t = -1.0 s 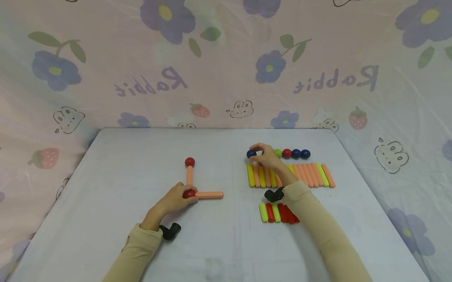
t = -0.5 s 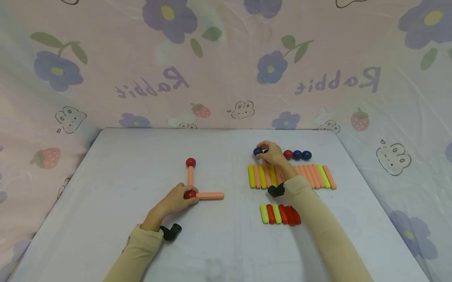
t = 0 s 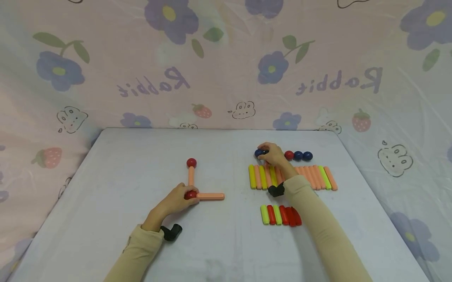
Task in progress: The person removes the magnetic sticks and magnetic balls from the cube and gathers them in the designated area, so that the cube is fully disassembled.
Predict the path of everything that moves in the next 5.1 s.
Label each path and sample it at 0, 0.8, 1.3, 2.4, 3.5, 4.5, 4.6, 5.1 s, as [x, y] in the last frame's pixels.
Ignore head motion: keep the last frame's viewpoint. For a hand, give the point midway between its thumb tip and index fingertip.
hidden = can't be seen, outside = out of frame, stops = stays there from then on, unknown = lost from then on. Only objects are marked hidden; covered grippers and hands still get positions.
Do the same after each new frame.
long peach magnetic stick: [211, 196] [211, 196] [210, 196] [206, 195] [227, 187] [243, 177] [245, 177] [247, 176]
right hand: [261, 153] [249, 163] [213, 193] [199, 197] [219, 180] [242, 166] [243, 166] [246, 165]

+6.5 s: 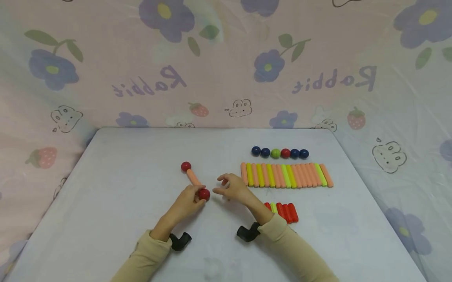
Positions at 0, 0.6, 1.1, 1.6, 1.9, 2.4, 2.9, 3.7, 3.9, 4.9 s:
long peach magnetic stick: [194, 179] [199, 182] [202, 186] [202, 191] stops
red magnetic ball: [204, 194] [213, 189] [220, 188] [220, 187] [220, 188] [221, 185] [224, 180] [238, 158] [242, 155] [246, 151]
red magnetic ball: [186, 167] [185, 170] [183, 182] [184, 190] stops
left hand: [205, 196] [198, 191] [192, 184] [194, 193] stops
right hand: [217, 186] [209, 193] [216, 193] [218, 193] [217, 193] [217, 191] [221, 184] [237, 159] [242, 154] [247, 149]

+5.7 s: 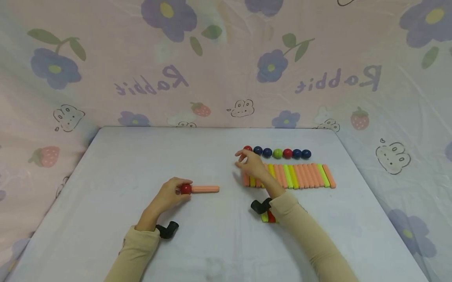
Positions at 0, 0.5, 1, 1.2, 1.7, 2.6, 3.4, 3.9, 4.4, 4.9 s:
long peach magnetic stick: [206, 189] [208, 194] [206, 193] [205, 193] [205, 193] [217, 189] [234, 178] [238, 175] stops
right hand: [238, 160] [206, 193] [201, 196] [200, 196] [200, 195] [209, 183] [231, 168] [237, 165] stops

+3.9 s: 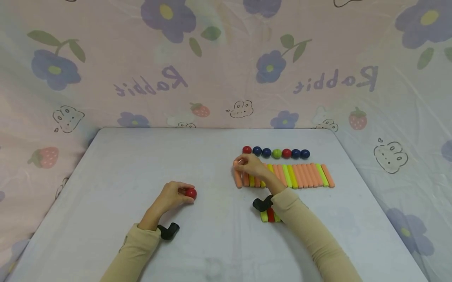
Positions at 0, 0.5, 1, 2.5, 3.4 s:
red magnetic ball: [191, 193] [191, 193] [191, 193] [223, 162] [236, 150]
left hand: [194, 196] [194, 196] [194, 196] [227, 162] [239, 149]
right hand: [236, 165] [239, 164] [238, 167] [232, 199] [239, 202]

